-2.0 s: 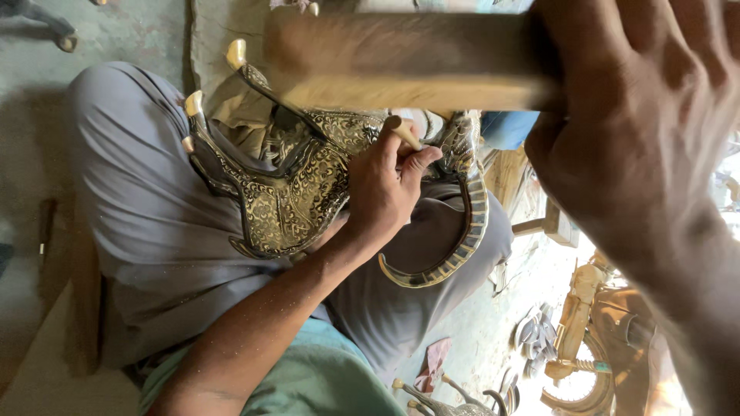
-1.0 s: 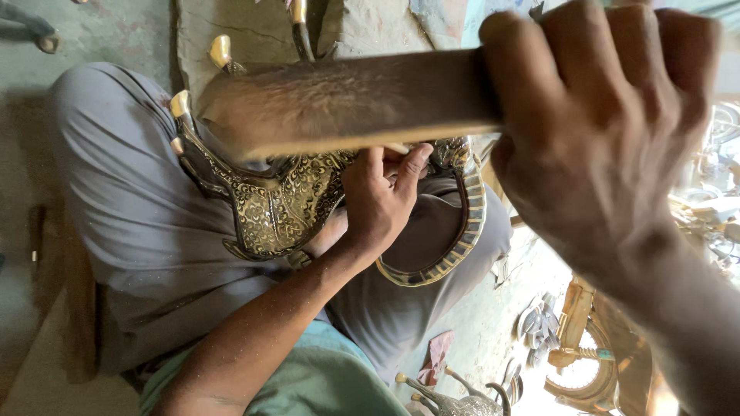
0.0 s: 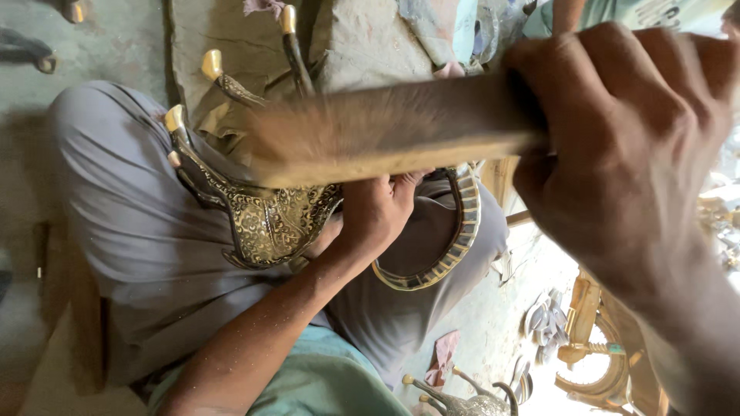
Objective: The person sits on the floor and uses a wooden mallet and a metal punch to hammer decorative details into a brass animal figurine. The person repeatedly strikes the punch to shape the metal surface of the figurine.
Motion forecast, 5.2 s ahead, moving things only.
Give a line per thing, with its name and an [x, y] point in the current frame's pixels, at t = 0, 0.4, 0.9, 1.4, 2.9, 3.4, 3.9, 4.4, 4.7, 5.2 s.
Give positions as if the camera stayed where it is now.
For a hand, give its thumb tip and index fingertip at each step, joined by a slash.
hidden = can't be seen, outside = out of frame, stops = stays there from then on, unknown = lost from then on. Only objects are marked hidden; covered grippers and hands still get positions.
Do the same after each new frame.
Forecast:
wooden mallet: [445, 121] [450, 180] [581, 163] [591, 165] [576, 227] [652, 250] [639, 218] [649, 224] [563, 220] [562, 233]
metal punch: hidden hidden [315, 146] [478, 136] hidden [484, 151] [491, 155] [485, 175] [486, 169] [488, 158]
left hand: [429, 166]/[419, 159] [426, 178]/[417, 171] [361, 169]/[327, 145] [475, 168]/[478, 134] [456, 176]/[492, 155] [469, 178]/[495, 145] [478, 180]/[501, 144] [465, 176]/[501, 157] [452, 168]/[498, 160] [449, 170]/[495, 163]
right hand: [521, 113]/[542, 115] [536, 134]/[546, 124] [519, 198]/[543, 191] [513, 206]/[538, 200] [606, 269]/[642, 218] [603, 258]/[632, 223] [606, 229]/[630, 202] [589, 227]/[610, 215] [591, 231]/[607, 216] [591, 249]/[618, 229]

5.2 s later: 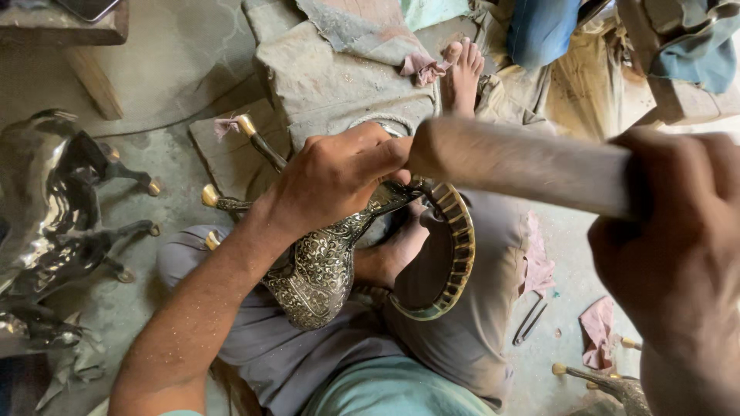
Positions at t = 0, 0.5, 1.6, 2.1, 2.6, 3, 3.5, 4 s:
wooden mallet: [555, 171] [614, 149] outside [592, 151] [566, 168] [566, 176] [561, 191] [562, 216]
metal punch: [415, 143] [410, 132] [424, 143] [421, 152] [422, 152] [423, 153] [424, 153] [387, 146]
left hand: [401, 166]/[422, 144] [419, 165]/[411, 122] [413, 164]/[423, 127] [404, 161]/[423, 138] [401, 159]/[432, 141] [408, 162]/[426, 144] [409, 154]/[435, 140] [380, 180]/[386, 129]
right hand: [610, 172]/[623, 135] [621, 181]/[641, 150] [603, 171]/[635, 132] [591, 164]/[608, 134] [599, 181]/[606, 148] [603, 196]/[610, 148] [605, 225]/[618, 176] [515, 291]/[516, 236]

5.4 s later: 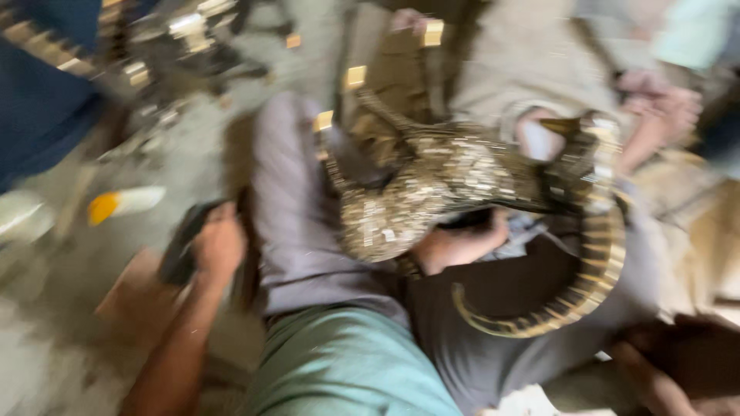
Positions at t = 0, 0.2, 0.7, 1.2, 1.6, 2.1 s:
wooden mallet: hidden outside [674, 249] outside outside outside
metal punch: hidden hidden [212, 140] [350, 104] [656, 120] [676, 152]
left hand: [233, 221]/[230, 213] [233, 226]/[227, 217] [229, 173]/[220, 169] [380, 136]/[361, 108] [635, 172]/[668, 100] [639, 176]/[694, 126]

